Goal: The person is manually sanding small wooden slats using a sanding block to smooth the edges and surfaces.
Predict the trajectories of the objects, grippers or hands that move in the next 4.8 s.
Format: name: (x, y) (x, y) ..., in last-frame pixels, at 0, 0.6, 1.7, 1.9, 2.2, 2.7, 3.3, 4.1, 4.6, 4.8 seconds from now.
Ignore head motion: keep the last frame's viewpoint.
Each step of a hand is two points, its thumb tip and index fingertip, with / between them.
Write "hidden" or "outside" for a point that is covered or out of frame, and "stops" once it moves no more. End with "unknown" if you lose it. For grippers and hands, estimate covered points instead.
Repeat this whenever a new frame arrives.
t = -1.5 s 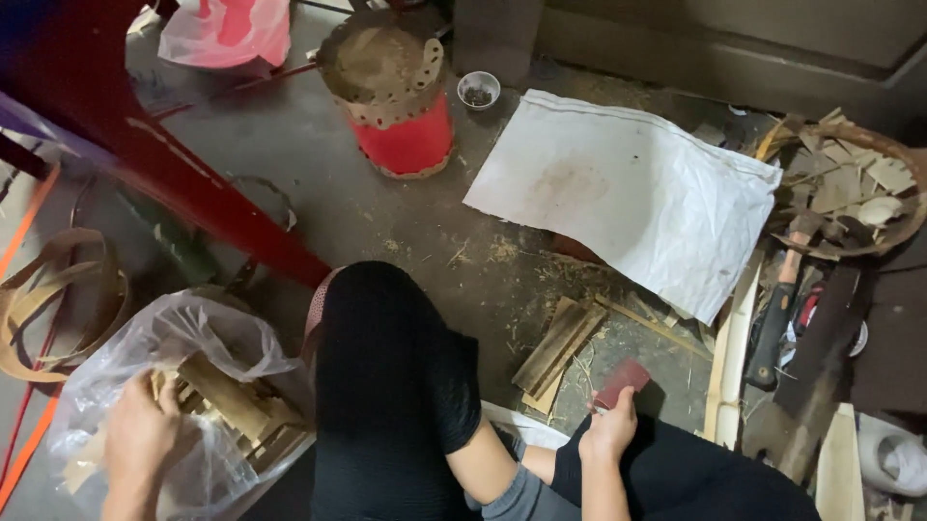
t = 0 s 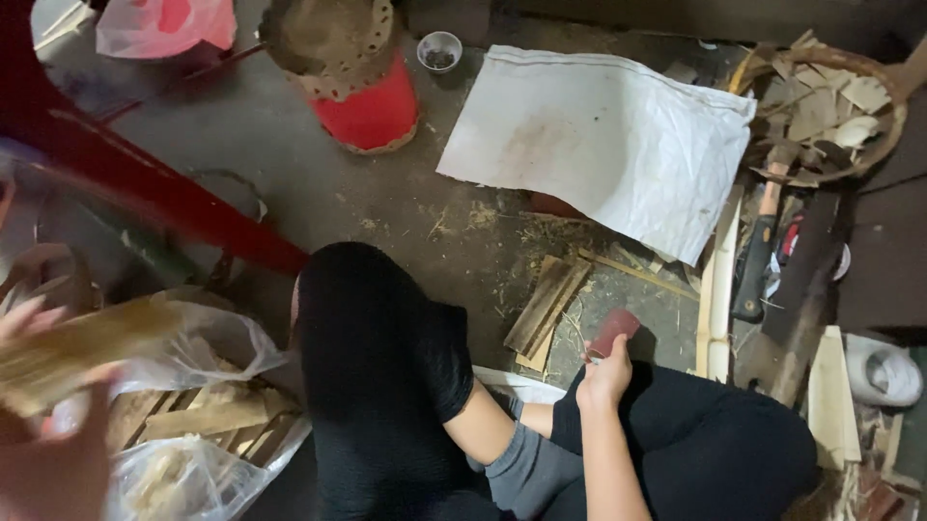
maroon sanding block: (614, 333) (609, 333) (543, 330) (552, 336) (560, 328) (555, 331) (556, 334) (569, 330) (578, 336) (615, 315)
pale yellow wooden slat: (80, 352) (509, 261) (523, 295) (527, 293) (535, 299) (533, 302) (535, 301) (548, 306) (559, 315) (569, 329)
left hand: (127, 365)/(54, 321) (501, 251)/(513, 242) (516, 296)/(522, 304) (516, 295)/(526, 304) (522, 297)/(534, 301) (523, 300)/(534, 300) (524, 300)/(535, 299) (542, 303)/(545, 295) (547, 315)/(551, 302) (560, 327)/(568, 316)
right hand: (623, 336)/(614, 334) (621, 330)/(604, 334) (547, 347)/(544, 326) (555, 347)/(552, 328) (561, 342)/(560, 323) (555, 349)/(555, 332) (553, 354)/(555, 341) (566, 347)/(566, 335) (572, 353)/(575, 338) (606, 330)/(610, 313)

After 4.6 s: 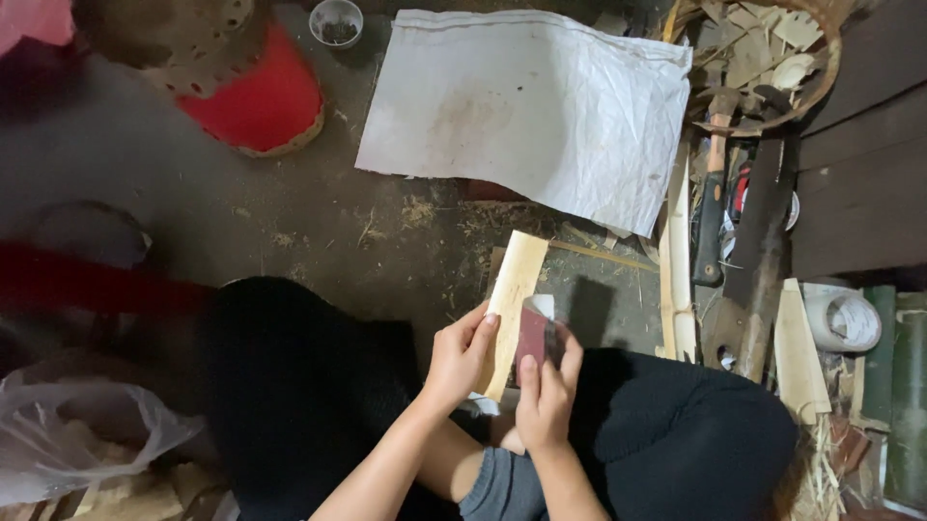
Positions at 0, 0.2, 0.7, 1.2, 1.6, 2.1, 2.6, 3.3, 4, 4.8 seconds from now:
maroon sanding block: (535, 333) (571, 304) (557, 310) (515, 319) (513, 318) (513, 330) (554, 308) (564, 327) (609, 310) (566, 313)
pale yellow wooden slat: (510, 313) (523, 328) (517, 323) (486, 301) (483, 301) (485, 301) (519, 322) (528, 333) (545, 349) (523, 333)
left hand: (496, 316)/(500, 298) (512, 327)/(520, 311) (503, 319)/(522, 331) (474, 302)/(491, 295) (472, 299)/(479, 292) (471, 303)/(488, 296) (503, 320)/(518, 313) (516, 336)/(523, 318) (526, 350)/(538, 341) (515, 334)/(513, 311)
right hand: (530, 353)/(531, 335) (564, 323)/(565, 301) (553, 338)/(548, 320) (518, 347)/(518, 322) (514, 343)/(508, 324) (515, 360)/(512, 336) (550, 334)/(551, 314) (558, 345)/(561, 335) (600, 330)/(602, 320) (577, 315)/(561, 303)

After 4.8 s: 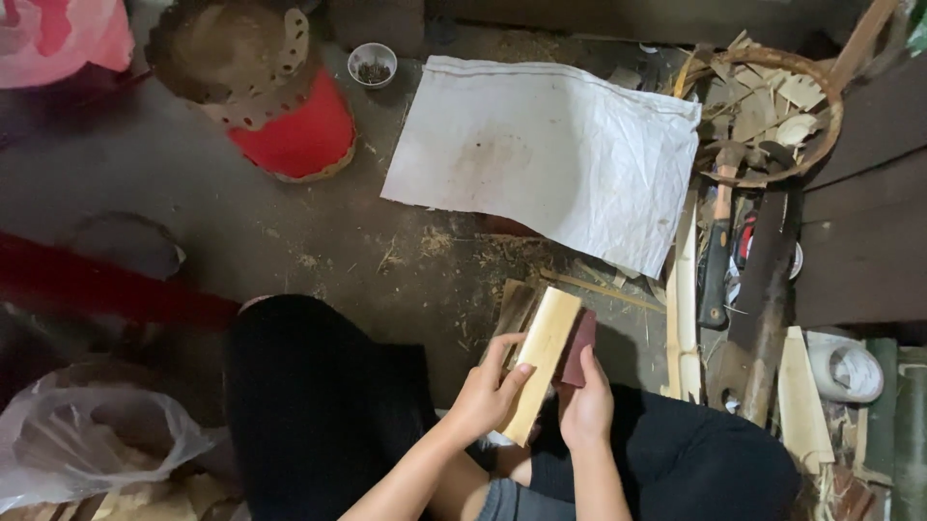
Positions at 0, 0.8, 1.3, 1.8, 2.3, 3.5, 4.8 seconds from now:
maroon sanding block: (578, 346) (569, 344) (587, 347) (606, 345) (616, 352) (585, 351) (616, 346)
pale yellow wooden slat: (537, 363) (541, 357) (546, 371) (550, 382) (525, 351) (540, 373) (550, 385)
left hand: (529, 363)/(528, 341) (532, 370)/(542, 356) (537, 381)/(551, 369) (539, 389)/(552, 377) (514, 357)/(539, 357) (537, 394)/(532, 335) (540, 400)/(551, 350)
right hand: (589, 349)/(573, 335) (570, 362)/(566, 348) (588, 365)/(593, 344) (601, 362)/(605, 343) (632, 353)/(617, 345) (596, 351)/(588, 349) (622, 345)/(623, 340)

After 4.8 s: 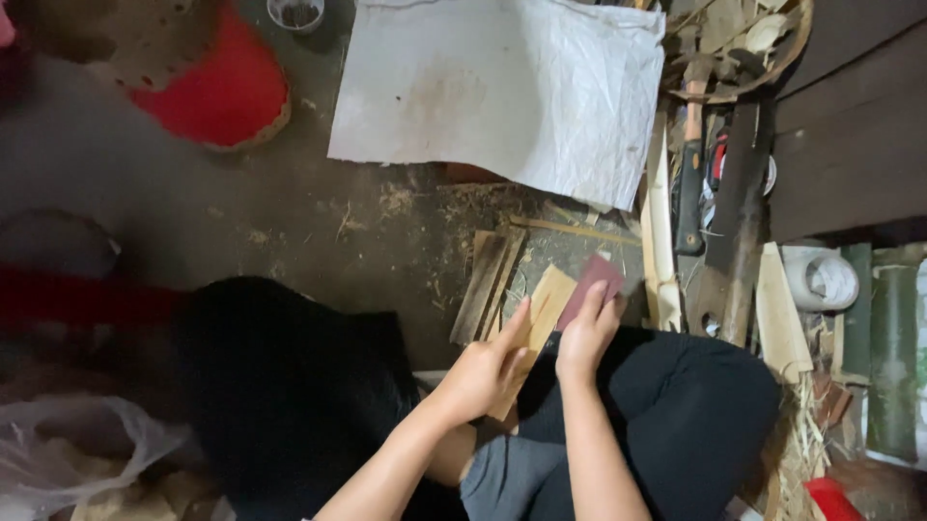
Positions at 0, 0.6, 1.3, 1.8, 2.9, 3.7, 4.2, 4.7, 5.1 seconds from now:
maroon sanding block: (592, 289) (580, 298) (565, 305) (556, 314) (663, 464) (546, 334) (540, 320) (534, 309) (524, 306)
pale yellow wooden slat: (529, 337) (522, 340) (479, 295) (482, 276) (490, 275) (490, 275) (490, 275) (490, 267) (483, 282)
left hand: (519, 354)/(525, 301) (518, 356)/(523, 299) (489, 307)/(464, 266) (495, 311)/(462, 270) (541, 426)/(488, 427) (478, 453)/(464, 454) (469, 318)/(463, 297) (505, 296)/(468, 288) (470, 310)/(479, 321)
right hand: (598, 287)/(599, 282) (589, 291)/(593, 284) (585, 294)/(570, 292) (580, 299)/(561, 302) (713, 488)/(668, 426) (557, 327)/(539, 347) unknown

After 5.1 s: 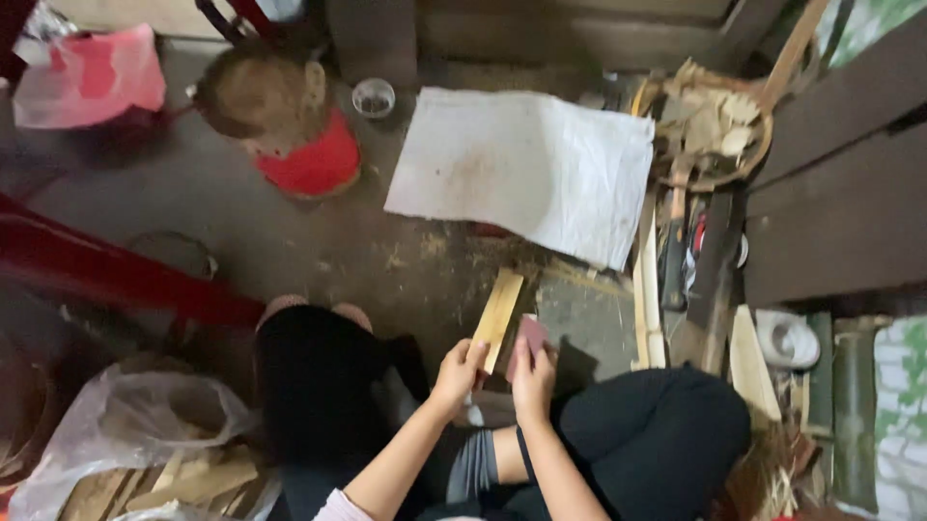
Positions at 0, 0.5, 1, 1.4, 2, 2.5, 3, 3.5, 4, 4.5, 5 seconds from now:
maroon sanding block: (527, 344) (509, 349) (514, 352) (511, 350) (510, 347) (508, 354) (526, 334) (516, 345) (551, 340) (551, 342) (542, 344)
pale yellow wooden slat: (495, 321) (492, 317) (490, 320) (485, 318) (488, 317) (492, 316) (505, 318) (496, 317) (509, 308) (515, 314) (515, 314)
left hand: (483, 344)/(490, 355) (483, 345)/(488, 358) (489, 347)/(489, 354) (486, 344)/(485, 354) (488, 347)/(487, 355) (486, 349)/(490, 354) (497, 352)/(499, 359) (489, 350)/(492, 355) (489, 358)/(477, 348) (349, 377)/(343, 378) (188, 517)/(202, 483)
right hand: (519, 340)/(529, 343) (503, 353)/(509, 341) (508, 353)/(512, 346) (504, 353)/(509, 345) (504, 351)/(509, 348) (501, 360)/(506, 352) (518, 338)/(521, 338) (509, 351)/(511, 350) (551, 338)/(555, 344) (555, 338)/(555, 343) (545, 337)/(544, 350)

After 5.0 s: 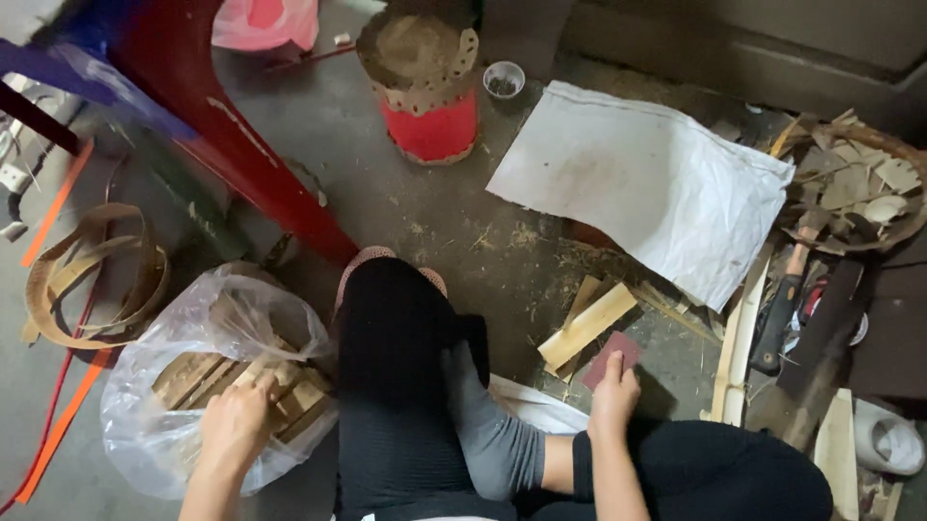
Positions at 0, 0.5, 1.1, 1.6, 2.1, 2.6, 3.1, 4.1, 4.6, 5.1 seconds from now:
maroon sanding block: (613, 360) (603, 366) (592, 371) (583, 363) (601, 363) (592, 369) (591, 371) (590, 370) (593, 369) (598, 343)
short tan wooden slat: (265, 376) (257, 378) (457, 294) (557, 349) (544, 330) (236, 294) (151, 260) (234, 247) stops
pale weathered wooden slat: hidden hidden hidden hidden hidden hidden hidden (216, 390) (405, 266) (588, 374)
left hand: (254, 415)/(271, 390) (264, 411)/(264, 417) (451, 285)/(449, 270) (562, 340)/(560, 336) (547, 323)/(542, 316) (227, 301)/(225, 286) (150, 288)/(145, 266) (250, 408)/(224, 401) (350, 279)/(296, 250) (562, 411)/(548, 375)
right hand: (620, 354)/(611, 368) (573, 340)/(554, 322) (595, 356)/(591, 357) (582, 360)/(583, 349) (606, 358)/(589, 363) (601, 363)/(586, 363) (600, 363)/(585, 364) (599, 361)/(585, 357) (602, 359)/(585, 369) (604, 353)/(593, 354)

